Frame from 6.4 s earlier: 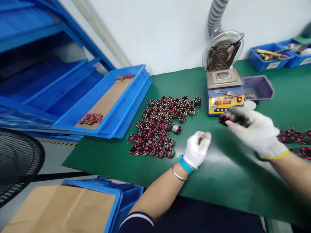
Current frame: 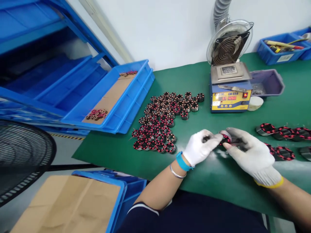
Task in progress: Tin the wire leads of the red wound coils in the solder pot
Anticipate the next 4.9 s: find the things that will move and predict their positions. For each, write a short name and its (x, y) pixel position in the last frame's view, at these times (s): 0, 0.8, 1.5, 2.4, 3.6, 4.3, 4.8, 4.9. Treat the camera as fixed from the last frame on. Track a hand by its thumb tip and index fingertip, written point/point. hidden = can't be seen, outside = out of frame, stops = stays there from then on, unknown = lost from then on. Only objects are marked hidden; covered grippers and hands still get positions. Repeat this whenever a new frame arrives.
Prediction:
red wound coil: (225, 139) (239, 118) (238, 59) (208, 123) (240, 58) (255, 49) outside (306, 162)
red wound coil: (185, 115) (185, 115) (185, 115) (185, 115) (203, 124) (204, 125) stops
left hand: (216, 136)/(212, 141) (215, 141)/(213, 143) (231, 153)/(225, 145) (215, 135)/(198, 120) (210, 128)/(203, 124) (210, 129)/(204, 125) (210, 132)/(205, 126) (210, 132)/(205, 126)
right hand: (223, 142)/(226, 130) (238, 120)/(244, 108) (234, 65)/(239, 54) (206, 127)/(208, 118) (234, 61)/(242, 61) (251, 49)/(263, 46) outside outside

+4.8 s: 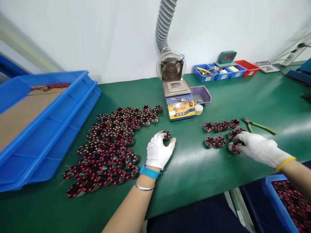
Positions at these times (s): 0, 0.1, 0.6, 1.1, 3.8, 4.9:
red wound coil: (235, 148) (231, 143) (231, 142) hidden hidden hidden
red wound coil: (166, 136) (166, 136) (170, 135) (170, 135) (169, 136) (178, 139)
bunch of red wound coils: (236, 134) (236, 134) (236, 140) (228, 141) hidden hidden
bunch of red wound coils: (219, 142) (219, 142) (219, 142) (219, 142) (219, 142) (209, 131)
left hand: (172, 139)/(167, 135) (172, 140)/(167, 135) (175, 141)/(170, 135) (177, 142)/(171, 135) (175, 141)/(170, 134) (182, 148)/(179, 138)
right hand: (236, 143)/(236, 143) (235, 141)/(237, 138) (228, 146)/(232, 134) (223, 141)/(232, 135) unknown

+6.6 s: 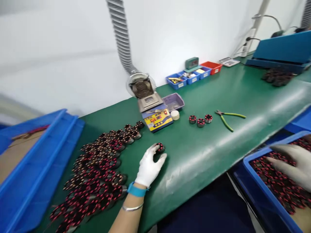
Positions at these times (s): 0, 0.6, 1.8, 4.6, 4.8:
left hand: (163, 153)/(159, 146) (164, 154)/(160, 146) (163, 153)/(157, 148) (165, 152)/(153, 139) (166, 151)/(157, 141)

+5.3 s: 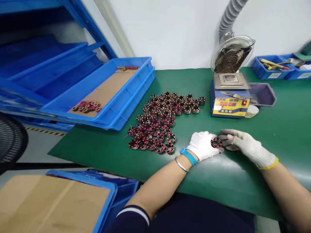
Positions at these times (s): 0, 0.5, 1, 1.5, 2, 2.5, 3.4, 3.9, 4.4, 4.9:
red wound coil: (216, 142) (224, 143) (217, 139) (218, 142) (218, 141) (224, 137) (226, 140) (225, 139) (245, 83) (236, 65)
left hand: (227, 150)/(216, 142) (225, 141)/(218, 140) (224, 148)/(220, 135) (221, 149)/(218, 136) (223, 149)/(221, 131) (222, 147)/(221, 148) (221, 137)/(215, 145) (222, 142)/(219, 147) (235, 156)/(228, 146) (235, 157)/(229, 148)
right hand: (226, 136)/(221, 132) (222, 147)/(218, 136) (233, 136)/(217, 135) (227, 140)/(225, 138) (220, 144)/(222, 136) (225, 140)/(229, 132) (225, 142)/(229, 133) (225, 143)/(228, 133) (244, 88)/(248, 79) (232, 75)/(237, 65)

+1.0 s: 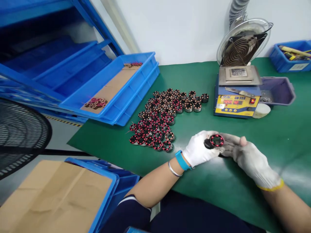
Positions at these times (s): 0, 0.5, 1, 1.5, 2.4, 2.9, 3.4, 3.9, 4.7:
red wound coil: (216, 140) (217, 143) (218, 143) (224, 139) (224, 142) (223, 141) (254, 77) (246, 56) hidden
left hand: (223, 150)/(219, 136) (220, 151)/(219, 137) (223, 151)/(222, 131) (220, 149)/(219, 150) (218, 139)/(211, 146) (218, 144)/(216, 149) (234, 160)/(229, 149) (234, 161)/(230, 150) (221, 137)/(212, 122)
right hand: (234, 138)/(218, 136) (228, 142)/(226, 139) (219, 146)/(223, 136) (224, 142)/(230, 133) (224, 144)/(230, 135) (223, 145)/(229, 134) (251, 83)/(258, 73) (240, 68)/(247, 56) unknown

